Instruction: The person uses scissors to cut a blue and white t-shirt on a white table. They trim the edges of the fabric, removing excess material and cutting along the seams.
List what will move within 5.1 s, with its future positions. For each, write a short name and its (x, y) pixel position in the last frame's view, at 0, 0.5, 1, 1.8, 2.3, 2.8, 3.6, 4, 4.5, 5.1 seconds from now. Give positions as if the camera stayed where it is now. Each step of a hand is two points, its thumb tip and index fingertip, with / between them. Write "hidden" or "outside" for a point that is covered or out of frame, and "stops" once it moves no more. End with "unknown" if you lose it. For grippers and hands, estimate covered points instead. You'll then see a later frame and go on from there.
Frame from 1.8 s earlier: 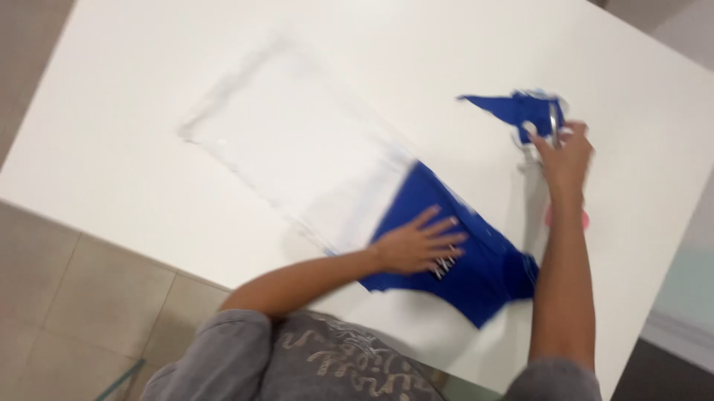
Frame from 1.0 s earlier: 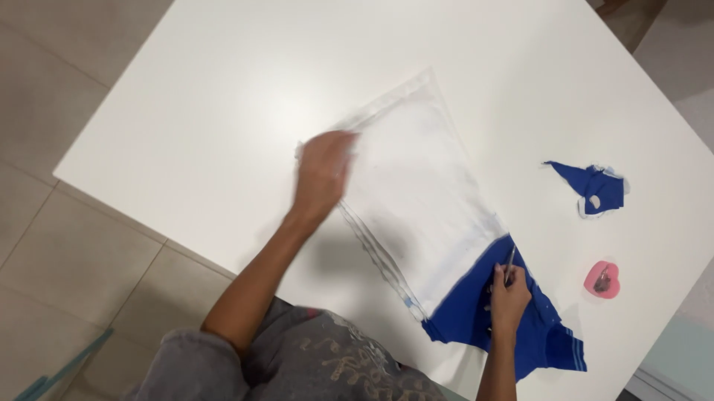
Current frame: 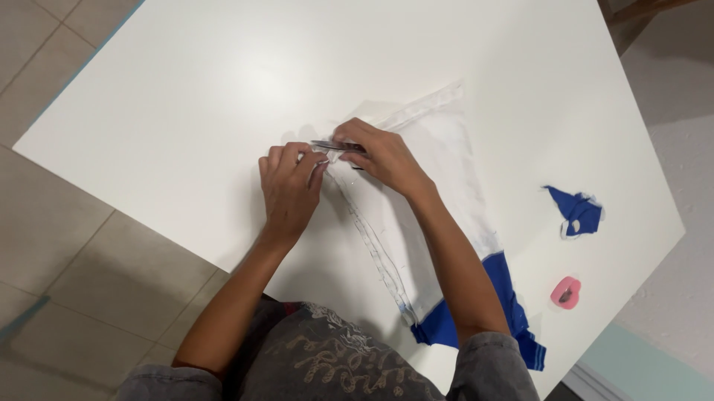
metal scissors: (341, 147) (363, 163) (352, 179) (411, 157) (438, 170) stops
left hand: (324, 164)/(322, 162) (324, 162)/(319, 163) (322, 160)/(320, 164) (343, 147)/(333, 149) (334, 154)/(338, 145) (331, 157)/(331, 155) (322, 158)/(324, 156) (325, 156)/(328, 147) (353, 154)/(352, 154) (329, 154)/(327, 150)
right hand: (342, 159)/(339, 147) (355, 165)/(353, 163) (350, 166)/(340, 161) (408, 156)/(414, 139) (367, 163)/(364, 151) (343, 150)/(348, 146) (347, 175)/(352, 155) (353, 163)/(359, 152) (362, 162)/(370, 146) (364, 169)/(367, 154)

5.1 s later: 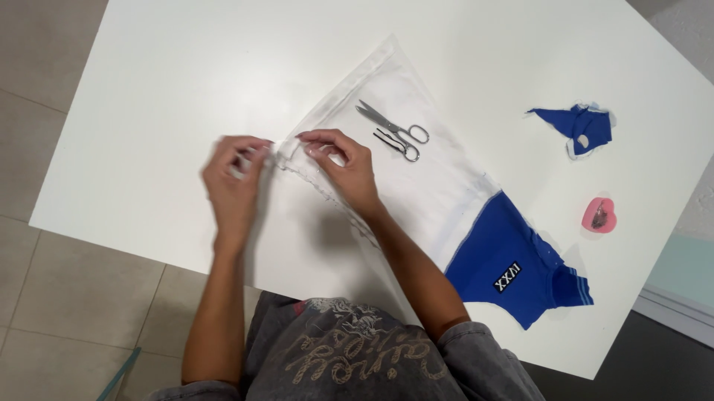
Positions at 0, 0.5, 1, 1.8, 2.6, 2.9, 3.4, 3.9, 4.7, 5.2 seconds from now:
left hand: (268, 148)/(264, 145) (290, 156)/(271, 133) (290, 165)/(287, 157) (275, 152)/(281, 151) (283, 151)/(286, 151) (278, 151)/(286, 152) (292, 147)/(288, 149) (293, 152)/(287, 153) (293, 154)/(293, 150) (292, 150)/(291, 148)
right hand: (303, 151)/(303, 136) (327, 139)/(326, 134) (325, 142)/(322, 137) (301, 142)/(298, 144) (296, 147)/(297, 146) (290, 147)/(292, 146) (303, 138)/(305, 138) (302, 138)/(303, 144) (299, 141)/(303, 148) (300, 144)/(303, 146)

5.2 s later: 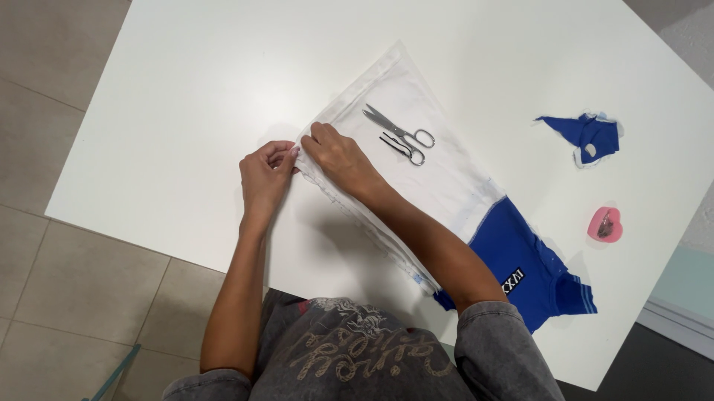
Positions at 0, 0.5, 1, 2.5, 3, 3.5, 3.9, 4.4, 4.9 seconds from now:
metal scissors: (399, 134) (399, 134) (399, 134) (399, 134) (399, 134) (394, 135) (445, 220) (515, 339) (493, 337)
blue and white t-shirt: (433, 196) (432, 196) (432, 195) (427, 193) (425, 197) (429, 220) (429, 220) (422, 222) (432, 229)
left hand: (298, 150)/(298, 148) (296, 153)/(297, 145) (296, 152)/(304, 146) (283, 158)/(284, 150) (320, 191)/(329, 187) (403, 259)/(407, 247) (419, 329)/(439, 307) (427, 314)/(414, 295) (455, 313)/(454, 317)
right hand: (307, 144)/(309, 146) (311, 141)/(314, 142) (312, 140)/(310, 141) (325, 146)/(316, 143) (371, 263)/(364, 253) (394, 153)/(412, 138) unknown

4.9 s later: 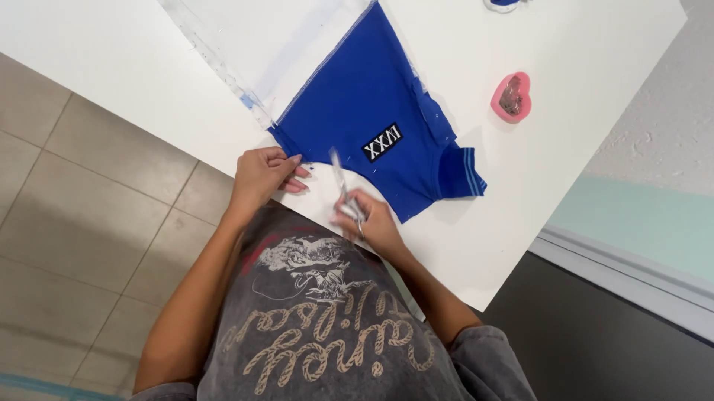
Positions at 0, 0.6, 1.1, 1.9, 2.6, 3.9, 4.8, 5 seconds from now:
metal scissors: (346, 196) (327, 142) (352, 119) (344, 140) (310, 158) (310, 147) (360, 119) (351, 122)
left hand: (301, 160)/(301, 168) (301, 151)/(308, 162) (293, 153)/(286, 155) (305, 155)/(306, 160) (304, 155)/(306, 155) (306, 157)/(309, 154) (304, 157)/(305, 162) (289, 136)/(303, 160)
right hand: (331, 222)/(336, 205) (306, 158)/(321, 142) (328, 133)/(345, 125) (326, 155)/(338, 147) (316, 164)/(316, 156) (321, 142)/(310, 137) (344, 127)/(348, 119) (325, 139)/(338, 127)

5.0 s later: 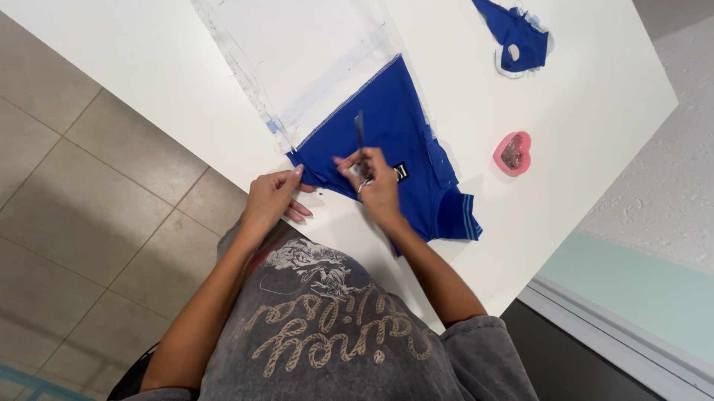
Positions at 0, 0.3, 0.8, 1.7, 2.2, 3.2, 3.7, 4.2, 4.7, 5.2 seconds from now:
metal scissors: (361, 158) (362, 156) (319, 144) (328, 135) (329, 137) (339, 155) (329, 163) (353, 93) (352, 85) (351, 86)
left hand: (303, 163)/(313, 185) (306, 162)/(308, 178) (321, 174)/(317, 177) (317, 174)/(314, 173) (314, 172)/(315, 173) (252, 121)/(237, 108) (280, 116)/(261, 104) (287, 62)/(287, 34) outside outside
right hand: (336, 169)/(349, 160) (345, 173)/(351, 161) (338, 156)/(332, 152) (329, 166)/(329, 147) (329, 163)/(331, 146) (327, 168)/(335, 160) (319, 182)/(325, 171) (332, 107)/(340, 91) (328, 96)/(338, 85) (330, 95)/(337, 84)

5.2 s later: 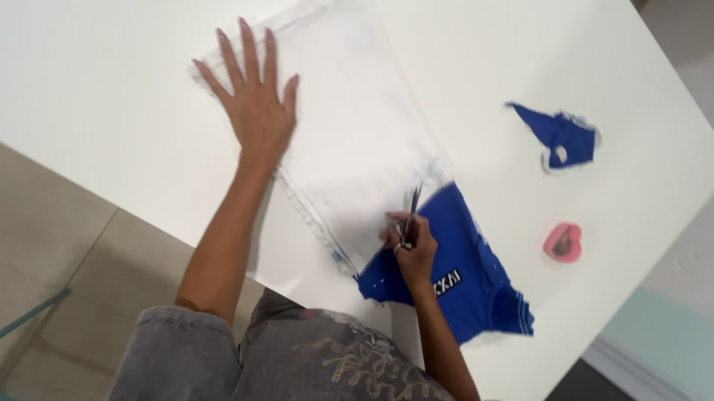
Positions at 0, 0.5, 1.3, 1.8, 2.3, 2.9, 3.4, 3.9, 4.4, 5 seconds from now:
metal scissors: (411, 218) (434, 275) (413, 339) (395, 323) (394, 321) (394, 319) (387, 306) (383, 301) (379, 297) (377, 295)
blue and white t-shirt: (366, 173) (366, 173) (361, 170) (361, 172) (368, 171) (379, 171) (383, 169) (392, 168) stops
left hand: (298, 70)/(267, 27) (376, 279)/(394, 254) (380, 290)/(373, 292) (378, 302)/(378, 301) (375, 300)/(377, 301) (375, 303)/(378, 304) (376, 304)/(377, 306) (377, 307)/(379, 306) (374, 309)/(378, 304) (381, 308)/(381, 308)
right hand: (391, 226)/(397, 218) (414, 292)/(420, 269) (410, 367)/(406, 351) (390, 349)/(392, 339) (384, 347)/(394, 341) (383, 346)/(395, 346) (381, 337)/(392, 336) (376, 327)/(389, 327) (370, 321)/(383, 321) (369, 318)/(382, 323)

